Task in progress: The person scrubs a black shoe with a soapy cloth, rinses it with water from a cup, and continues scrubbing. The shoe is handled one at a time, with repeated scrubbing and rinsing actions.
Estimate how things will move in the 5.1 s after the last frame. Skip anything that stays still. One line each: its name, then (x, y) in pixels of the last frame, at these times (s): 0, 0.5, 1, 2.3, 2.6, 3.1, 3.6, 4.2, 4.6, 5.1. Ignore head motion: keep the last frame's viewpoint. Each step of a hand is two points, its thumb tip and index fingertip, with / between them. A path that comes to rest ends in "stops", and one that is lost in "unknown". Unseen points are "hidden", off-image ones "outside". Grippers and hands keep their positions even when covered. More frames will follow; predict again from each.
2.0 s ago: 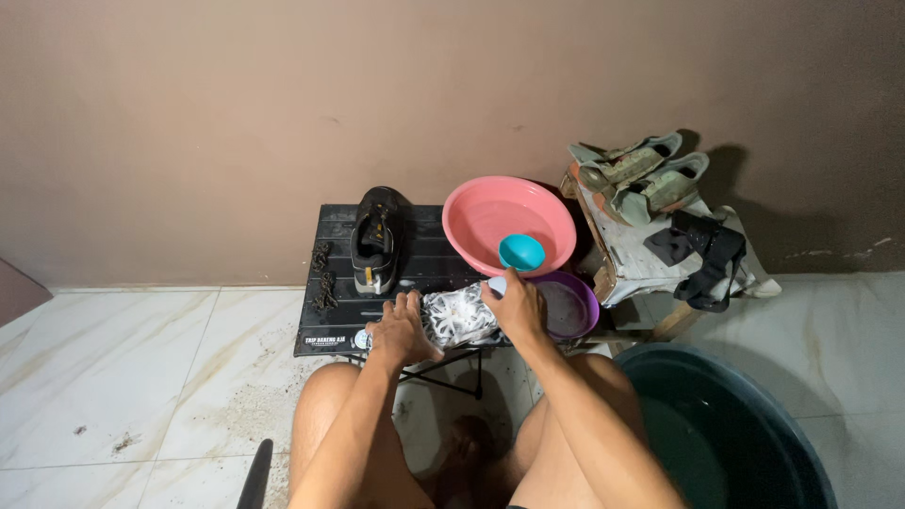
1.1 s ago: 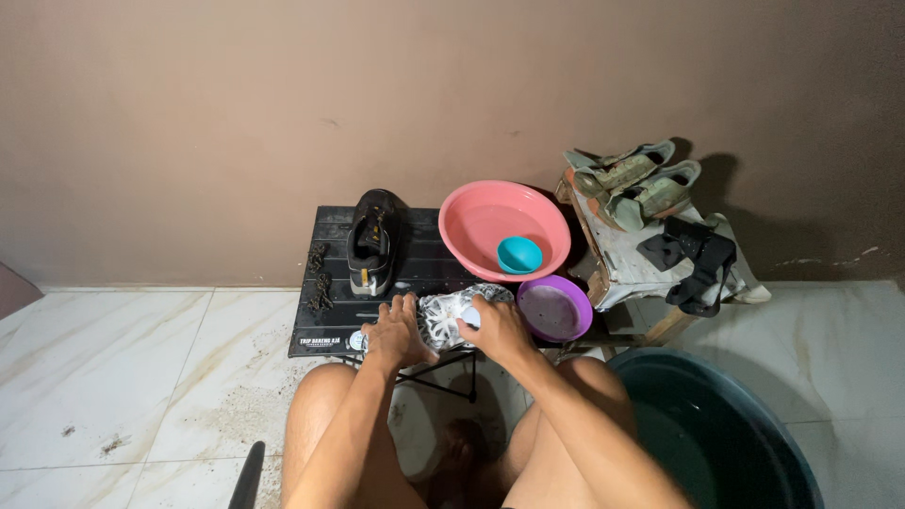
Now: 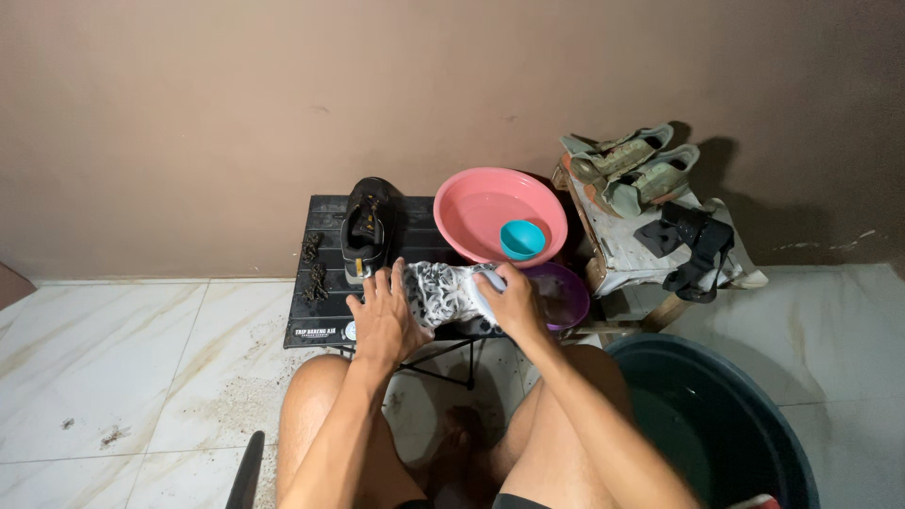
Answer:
small white scrub brush: (489, 283) (479, 281) (480, 274) (478, 286) (479, 273) (476, 293) (470, 291) (475, 291) (477, 265) (474, 282)
left hand: (430, 334)/(398, 261) (435, 333)/(390, 241) (436, 346)/(412, 265) (428, 341)/(402, 270) (432, 335)/(398, 271) (425, 342)/(400, 270) (420, 340)/(394, 256) (421, 351)/(401, 278) stops
right hand: (476, 276)/(491, 281) (470, 271)/(490, 265) (467, 273)/(483, 255) (466, 277)/(483, 269) (472, 261)/(488, 255) (463, 291)/(475, 272) (457, 293)/(471, 274) (463, 292)/(479, 274) (467, 263)/(482, 249) (460, 276)/(475, 260)

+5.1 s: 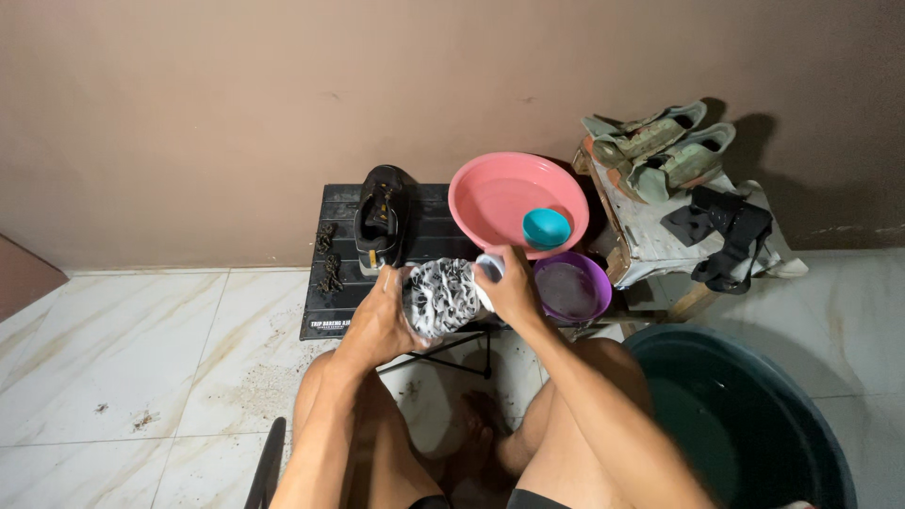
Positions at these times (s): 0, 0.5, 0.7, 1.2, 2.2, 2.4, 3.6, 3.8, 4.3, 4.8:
small white scrub brush: (488, 273) (484, 293) (481, 264) (481, 273) (480, 263) (487, 286) (477, 271) (486, 268) (484, 295) (487, 284)
right hand: (473, 266)/(489, 250) (469, 285)/(482, 264) (467, 256)/(479, 239) (466, 269)/(480, 251) (464, 259)/(481, 244) (470, 281)/(486, 264) (459, 267)/(474, 246) (472, 269)/(496, 236) (480, 268)/(491, 292) (482, 258)/(493, 271)

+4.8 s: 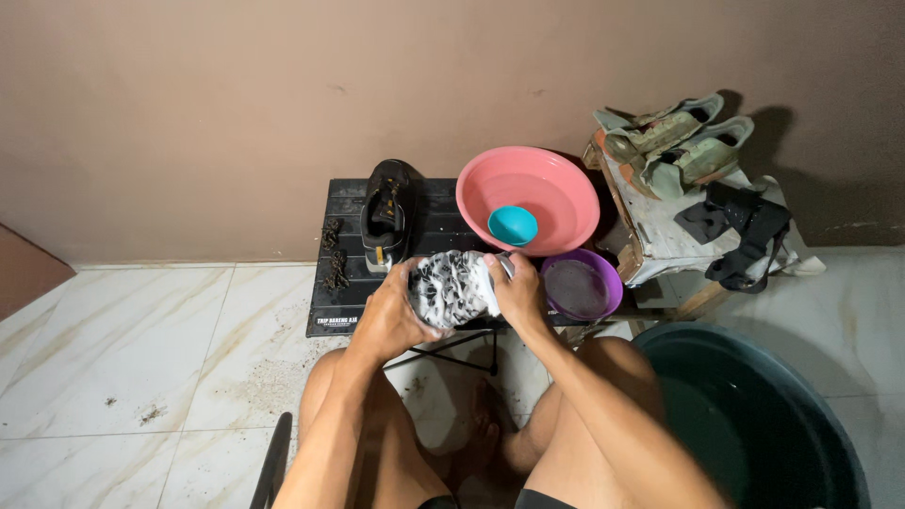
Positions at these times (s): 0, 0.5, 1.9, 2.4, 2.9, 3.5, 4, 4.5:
small white scrub brush: (495, 281) (491, 270) (443, 294) (486, 262) (493, 266) (468, 288) (467, 274) (477, 263)
right hand: (490, 255)/(501, 268) (485, 244)/(495, 250) (428, 281)/(448, 291) (474, 245)/(489, 253) (485, 248)/(498, 251) (454, 272)/(474, 277) (452, 259)/(471, 268) (457, 258)/(472, 264)

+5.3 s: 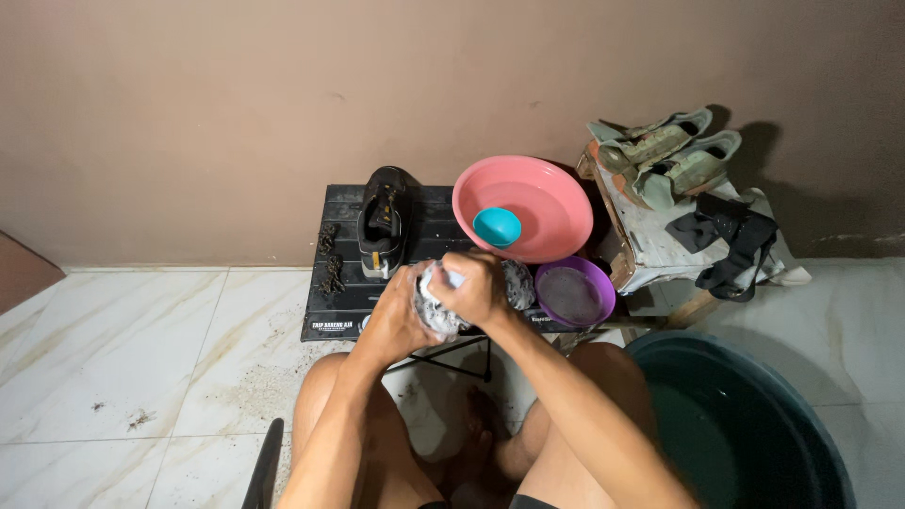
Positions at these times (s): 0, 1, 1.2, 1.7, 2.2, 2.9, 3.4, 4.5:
small white scrub brush: (441, 281) (470, 273) (445, 305) (460, 295) (472, 291) (450, 293) (471, 265) (460, 288)
left hand: (445, 334)/(433, 262) (447, 337)/(425, 257) (442, 333)/(422, 257) (436, 331)/(418, 253) (433, 329)/(413, 251) (430, 335)/(414, 257) (434, 336)/(422, 255) (429, 344)/(415, 263)
right hand: (431, 268)/(452, 282) (479, 249)/(487, 273) (442, 284)/(459, 303) (467, 275)/(479, 298) (476, 270)/(489, 291) (453, 275)/(466, 298) (484, 244)/(487, 263) (470, 266)/(478, 291)

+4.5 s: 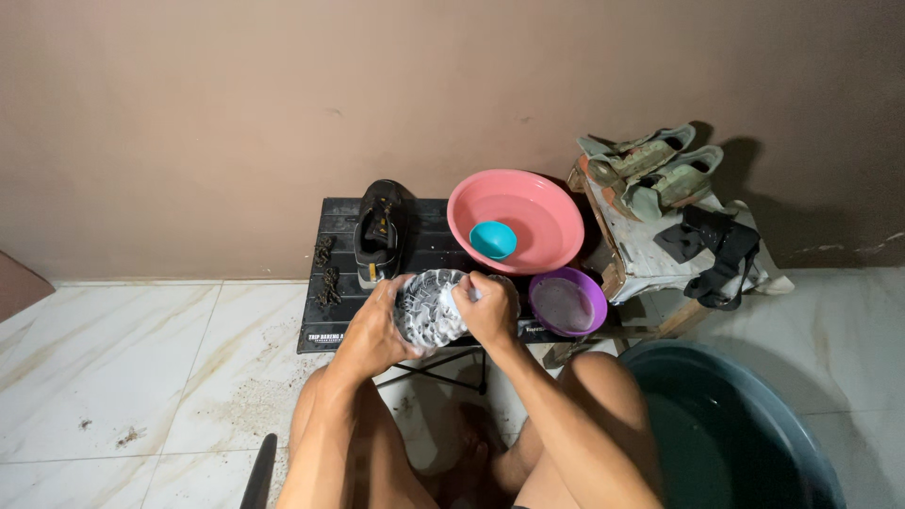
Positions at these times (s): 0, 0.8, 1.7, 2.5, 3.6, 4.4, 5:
soap-covered black shoe: (445, 307) (444, 299) (445, 302) (444, 302) (440, 317) (474, 270) (471, 259)
small white scrub brush: (457, 298) (446, 289) (477, 283) (462, 298) (550, 288) (549, 273) (524, 263)
left hand: (426, 355)/(413, 274) (430, 345)/(410, 268) (425, 345)/(416, 264) (427, 351)/(409, 279) (429, 365)/(427, 281) (473, 311)/(434, 260) (481, 304)/(443, 258)
right hand: (466, 277)/(474, 302) (454, 267)/(459, 287) (489, 260)/(492, 280) (469, 277)/(476, 299) (545, 275)/(556, 281) (565, 262)/(559, 272) (488, 271)/(521, 256)

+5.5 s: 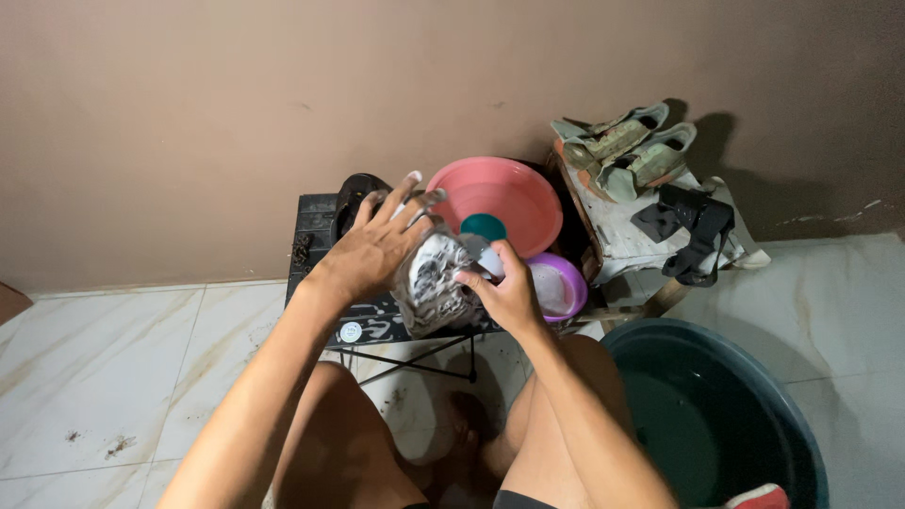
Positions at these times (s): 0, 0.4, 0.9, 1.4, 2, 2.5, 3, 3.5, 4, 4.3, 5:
small white scrub brush: (489, 260) (482, 258) (474, 253) (458, 255) (438, 297) (437, 308) (446, 287) (486, 253) (479, 246) (473, 277) (476, 278)
left hand: (406, 263)/(433, 225) (399, 293)/(417, 232) (437, 310)/(437, 243) (444, 312)/(436, 251) (447, 282)/(442, 250) (442, 285)/(446, 246) (443, 294)/(448, 242) (441, 308)/(448, 253) (442, 306)/(446, 250) (441, 303)/(436, 249) (447, 309)/(435, 255)
right hand: (457, 274)/(483, 255) (498, 237)/(498, 263) (483, 228)/(486, 255) (460, 229)/(478, 256) (427, 281)/(446, 302) (430, 294)/(452, 314) (444, 269)/(464, 293) (508, 238)/(502, 257) (503, 228)/(491, 246) (496, 253)/(488, 278) (497, 253)/(491, 280)

